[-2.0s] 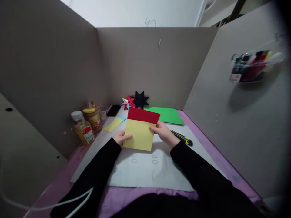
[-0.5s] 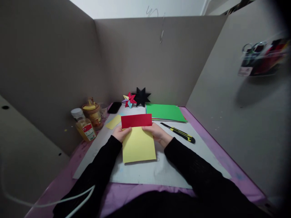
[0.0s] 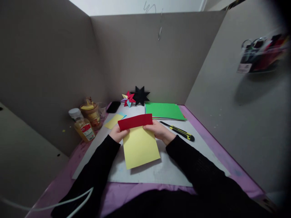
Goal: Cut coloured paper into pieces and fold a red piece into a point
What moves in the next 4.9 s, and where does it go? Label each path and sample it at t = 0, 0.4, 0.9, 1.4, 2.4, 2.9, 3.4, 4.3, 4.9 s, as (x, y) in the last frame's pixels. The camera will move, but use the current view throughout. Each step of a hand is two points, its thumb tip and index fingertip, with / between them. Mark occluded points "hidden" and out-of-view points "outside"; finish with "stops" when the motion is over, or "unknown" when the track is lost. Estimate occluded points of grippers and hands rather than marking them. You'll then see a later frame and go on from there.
red paper sheet: (135, 122) (137, 122) (137, 134) (135, 142) (139, 141) (140, 144) (143, 149) (144, 128) (145, 123)
yellow paper square: (140, 147) (140, 147) (142, 156) (135, 167) (139, 157) (135, 160) (136, 165) (139, 140) (131, 127)
left hand: (131, 130)/(133, 126) (129, 128)/(130, 126) (128, 132)/(127, 130) (126, 134)/(127, 135) (130, 133)/(128, 130) (134, 135)/(133, 130) (141, 140)/(138, 136) (124, 122)/(120, 121) (132, 128)/(130, 124)
right hand: (144, 129)/(140, 125) (143, 127)/(140, 124) (145, 128)/(144, 127) (155, 134)/(148, 137) (150, 137)/(147, 139) (144, 140)/(144, 142) (142, 142)/(143, 143) (152, 126)/(153, 129) (147, 128)/(148, 126)

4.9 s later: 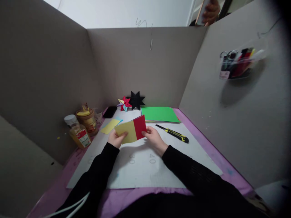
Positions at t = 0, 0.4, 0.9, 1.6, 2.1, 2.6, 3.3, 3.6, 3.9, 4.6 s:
red paper sheet: (140, 127) (142, 133) (142, 132) (135, 126) (131, 125) (131, 125) (156, 120) (155, 128) (154, 127) (149, 132)
yellow paper square: (127, 132) (128, 135) (130, 133) (126, 116) (120, 114) (121, 114) (156, 109) (156, 116) (155, 116) (137, 124)
yellow paper strip: (110, 127) (110, 127) (110, 127) (110, 127) (110, 127) (110, 127) (110, 127) (117, 123) (123, 119) (137, 137)
light blue paper strip: (121, 121) (121, 121) (121, 121) (121, 121) (121, 121) (121, 121) (121, 121) (123, 118) (124, 114) (145, 134)
left hand: (128, 132)/(126, 129) (130, 136)/(129, 133) (131, 136)/(128, 131) (136, 135)/(134, 137) (131, 132)/(130, 135) (132, 132)/(130, 134) (116, 125)/(116, 125) unknown
right hand: (142, 132)/(143, 130) (143, 134)/(141, 129) (146, 129)/(144, 121) (140, 123)/(144, 121) (132, 130)/(134, 128) (142, 121)/(144, 123) (161, 120)/(160, 119) (162, 126)/(161, 126) (161, 125)/(159, 125) (149, 129)/(146, 129)

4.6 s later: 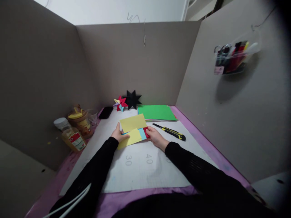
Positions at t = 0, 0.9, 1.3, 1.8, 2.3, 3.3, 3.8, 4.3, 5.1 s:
yellow paper square: (133, 124) (136, 126) (137, 130) (133, 126) (134, 123) (134, 126) (134, 125) (134, 127) (135, 125)
yellow paper strip: (130, 139) (137, 137) (138, 136) (137, 134) stops
left hand: (129, 135)/(120, 122) (128, 139)/(129, 131) (132, 140)/(132, 132) (132, 136)/(131, 131) (132, 134)/(132, 131) (132, 136)/(132, 132) (133, 135)/(132, 133) (132, 135)/(131, 131) (131, 137)/(131, 137)
right hand: (145, 129)/(143, 129) (143, 134)/(142, 127) (143, 133)/(141, 126) (143, 133)/(140, 128) (146, 130)/(147, 124) (144, 130)/(141, 126) (143, 129)/(142, 125) (146, 130)/(144, 128) (147, 130)/(146, 131)

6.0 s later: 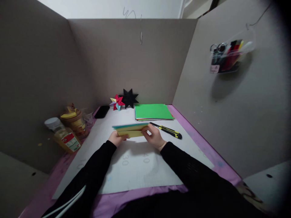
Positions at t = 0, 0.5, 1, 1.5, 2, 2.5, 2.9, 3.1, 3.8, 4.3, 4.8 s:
red paper sheet: (138, 131) (138, 133) (138, 135) (135, 136) (142, 125) (107, 103) (132, 89) (148, 92) (144, 110) (140, 111) (156, 107)
yellow paper square: (131, 129) (132, 125) (127, 123) (124, 122) (124, 120) (102, 117) (107, 117) (113, 117) (125, 123) (132, 129) (141, 121)
yellow paper strip: (132, 134) (134, 135) hidden hidden hidden (113, 122) hidden hidden hidden (133, 139) (124, 136)
left hand: (128, 136)/(128, 136) (130, 139)/(130, 136) (130, 136)/(130, 134) (128, 134)/(128, 132) (129, 134)/(129, 130) (113, 125)/(111, 121) (114, 126)/(113, 122) (117, 127)/(117, 123) (123, 132)/(121, 128) (125, 136)/(126, 130) unknown
right hand: (144, 132)/(142, 131) (147, 127)/(142, 123) (141, 133)/(140, 119) (140, 135)/(137, 133) (143, 124)/(141, 124) (119, 106)/(118, 107) (149, 93)/(150, 93) (154, 102)/(158, 100) (147, 119)/(149, 118) (141, 122)/(144, 118) (152, 117)/(156, 114)

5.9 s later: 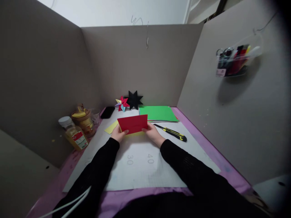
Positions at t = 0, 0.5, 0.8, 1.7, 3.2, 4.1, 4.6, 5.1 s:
red paper sheet: (133, 124) (135, 126) (135, 125) (133, 126) (136, 127) (134, 130) (136, 133) (136, 133)
left hand: (129, 130)/(126, 123) (128, 133)/(129, 126) (128, 132)/(129, 128) (129, 131)/(128, 127) (133, 135)/(132, 130) (132, 137)/(128, 124) (130, 138)/(130, 130) (133, 144)/(134, 134)
right hand: (143, 129)/(141, 123) (142, 131)/(140, 126) (142, 131)/(141, 128) (143, 129)/(141, 128) (144, 131)/(142, 127) (139, 132)/(136, 124) (139, 146)/(135, 142) (136, 152)/(132, 143)

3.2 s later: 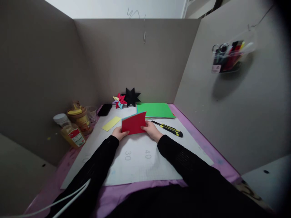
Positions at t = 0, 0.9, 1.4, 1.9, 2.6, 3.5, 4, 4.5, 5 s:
red paper sheet: (134, 124) (132, 127) stops
black and yellow utility knife: (170, 128) (170, 128) (170, 128) (170, 128) (170, 128) (164, 126) (159, 132) (162, 126) (160, 128)
left hand: (131, 132)/(130, 127) (130, 134)/(125, 121) (128, 135)/(128, 127) (131, 141)/(132, 131) (131, 142)/(131, 129) (129, 141)/(131, 128) (129, 141)/(132, 132) (127, 136)/(131, 129) (128, 136)/(130, 131)
right hand: (141, 128)/(140, 123) (137, 129)/(134, 121) (136, 143)/(132, 138) (134, 148)/(130, 140) (145, 140)/(144, 135) (161, 128)/(159, 125) (155, 134)/(150, 130) (160, 127)/(158, 123) (157, 129)/(153, 125)

